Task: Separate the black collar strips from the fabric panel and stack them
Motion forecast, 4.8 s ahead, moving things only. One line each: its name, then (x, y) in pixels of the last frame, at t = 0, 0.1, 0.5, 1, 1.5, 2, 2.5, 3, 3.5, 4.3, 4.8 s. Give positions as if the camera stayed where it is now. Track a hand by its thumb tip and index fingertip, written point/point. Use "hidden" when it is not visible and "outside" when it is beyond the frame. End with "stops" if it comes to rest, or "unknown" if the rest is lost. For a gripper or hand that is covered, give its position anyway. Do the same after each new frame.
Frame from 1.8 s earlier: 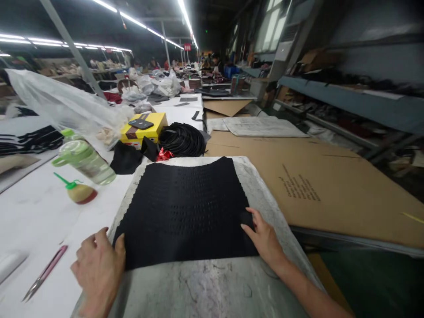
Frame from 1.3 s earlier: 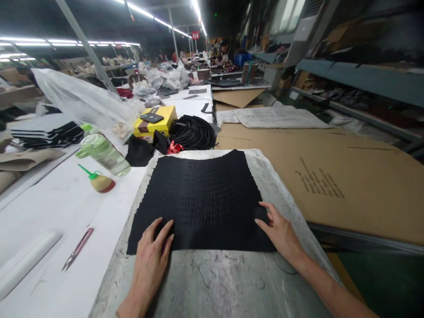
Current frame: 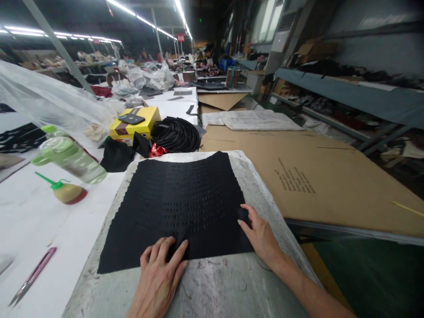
black curved collar strip: (193, 247) (194, 248) (183, 251) (183, 251) (183, 251) (183, 251) (183, 251) (183, 251) (183, 251) hidden hidden
left hand: (180, 260)/(186, 243) (180, 259)/(186, 242) (171, 257)/(176, 237) (131, 245)/(127, 230) (129, 248)/(125, 231) (132, 249)/(125, 231) (156, 251)/(149, 228) (163, 251)/(149, 232) unknown
right hand: (243, 219)/(240, 206) (242, 219)/(239, 208) (227, 231)/(222, 220) (224, 245)/(217, 229) (225, 248)/(217, 231) (225, 247)/(217, 230) (229, 242)/(221, 226) (232, 241)/(224, 225) unknown

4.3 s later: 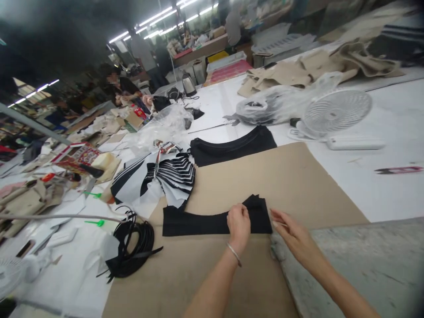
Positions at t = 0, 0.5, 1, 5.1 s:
black curved collar strip: (213, 224) (197, 221) (192, 221) (295, 247)
left hand: (243, 211)/(248, 213) (239, 221)/(245, 219) (249, 236)/(245, 220) (209, 198)/(201, 200)
right hand: (274, 223)/(269, 213) (243, 211)/(246, 212) (224, 204)/(229, 207) (399, 286)/(387, 279)

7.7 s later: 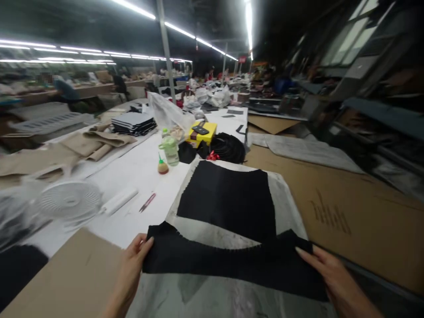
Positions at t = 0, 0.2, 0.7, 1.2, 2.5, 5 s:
black curved collar strip: (225, 262) (234, 237) (229, 226) (229, 228) (228, 229) hidden
left hand: (157, 235)/(155, 241) (181, 214)/(177, 217) (193, 204)/(185, 205) (191, 206)/(183, 205) (185, 204)/(181, 200) unknown
right hand: (298, 250)/(292, 248) (293, 233)/(287, 234) (277, 228)/(279, 224) (279, 231)/(281, 221) (274, 231)/(276, 223) outside

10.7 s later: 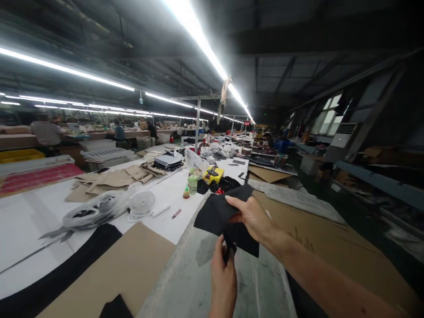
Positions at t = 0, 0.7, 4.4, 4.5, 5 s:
black curved collar strip: (232, 221) (264, 289) hidden hidden hidden
black curved collar strip: (116, 309) (116, 309) (116, 309) (116, 309) outside
left hand: (236, 247)/(229, 235) (233, 254)/(247, 250) outside outside outside
right hand: (222, 197)/(223, 198) (280, 294)/(255, 249) (162, 308)/(158, 316) (144, 308)/(140, 317) (125, 300)/(124, 303)

